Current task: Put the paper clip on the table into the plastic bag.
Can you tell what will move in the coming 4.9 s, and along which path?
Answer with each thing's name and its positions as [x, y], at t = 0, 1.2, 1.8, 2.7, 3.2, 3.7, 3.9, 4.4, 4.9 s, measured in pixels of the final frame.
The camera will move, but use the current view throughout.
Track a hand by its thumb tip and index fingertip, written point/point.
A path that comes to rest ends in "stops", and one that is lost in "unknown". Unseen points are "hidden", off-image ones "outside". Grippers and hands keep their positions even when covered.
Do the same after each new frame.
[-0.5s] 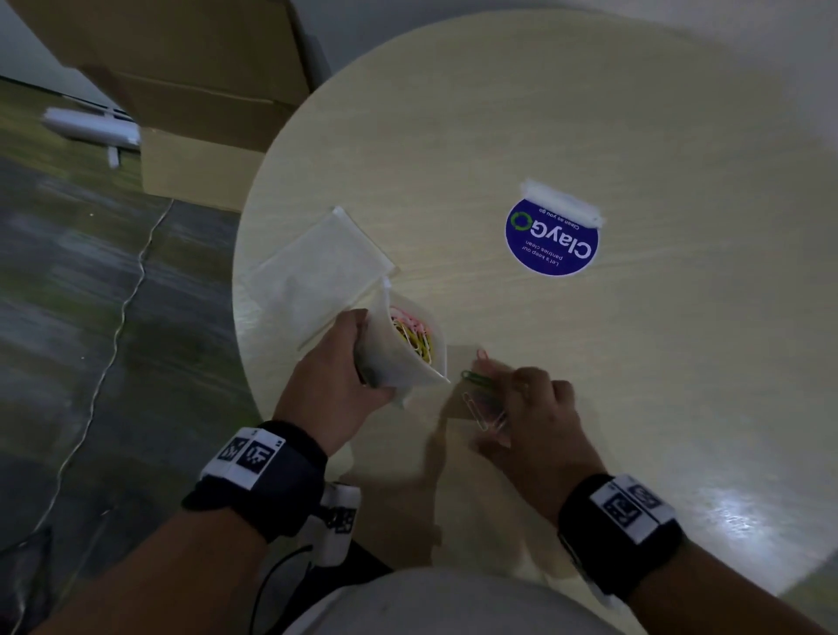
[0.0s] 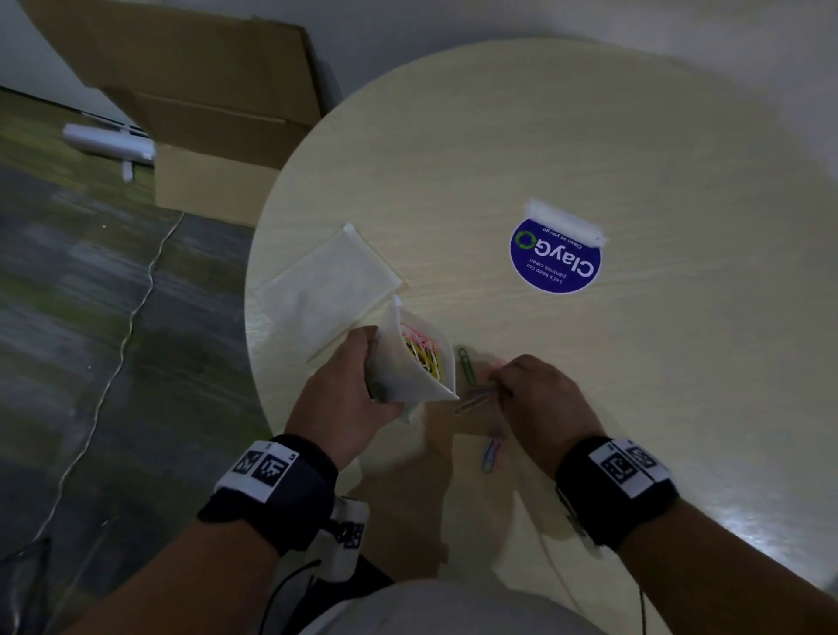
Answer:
translucent zip bag holding colored paper clips: [411, 360] [411, 360] [405, 362] [412, 353] [409, 358] [384, 366] [382, 368] [384, 366] [389, 364]
bunch of green and blue paper clips: [477, 390] [477, 390] [465, 363] [446, 316] [430, 361] hidden hidden hidden hidden
bunch of pink, yellow and white paper clips: [482, 395] [482, 395] [482, 395] [482, 395] [482, 395] [482, 395] [482, 395] [472, 392] [438, 367]
left hand: [407, 403]/[386, 334] [402, 404]/[378, 334] [398, 408]/[378, 335] [407, 403]/[384, 329] [402, 403]/[385, 332] [382, 414]/[357, 342] stops
right hand: [503, 399]/[491, 387] [489, 351]/[486, 312] [511, 434]/[503, 423] [469, 340]/[451, 334] [446, 365]/[420, 355] [531, 442]/[538, 414] [557, 449]/[548, 433] [491, 396]/[498, 403] [458, 378]/[467, 366]

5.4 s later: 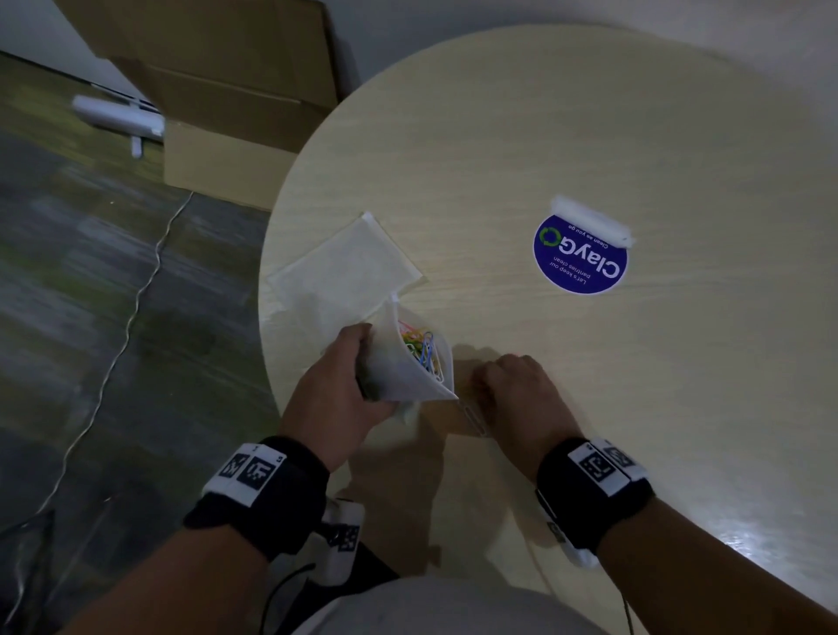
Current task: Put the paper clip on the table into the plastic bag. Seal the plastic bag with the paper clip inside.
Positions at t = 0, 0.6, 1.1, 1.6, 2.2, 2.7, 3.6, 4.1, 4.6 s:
translucent zip bag holding colored paper clips: [407, 357] [405, 359] [416, 356] [437, 367] [445, 359] [474, 368] [478, 381] [452, 369] [466, 372]
bunch of pink, yellow and white paper clips: [478, 399] [494, 409] [508, 417] [533, 385] hidden hidden hidden hidden hidden
left hand: [399, 407]/[378, 333] [398, 407]/[379, 335] [409, 406]/[386, 331] [424, 410]/[403, 335] [438, 403]/[419, 340] [490, 410]/[452, 361] [431, 337]/[437, 344] [426, 327]/[437, 339] [453, 336]/[464, 351]
right hand: [477, 398]/[480, 398] [494, 411]/[494, 386] [505, 421]/[504, 412] [515, 374]/[521, 367] [514, 336]/[520, 318] [514, 390]/[519, 380] [541, 362]/[534, 360] [538, 365]/[523, 349] [474, 335]/[467, 333]

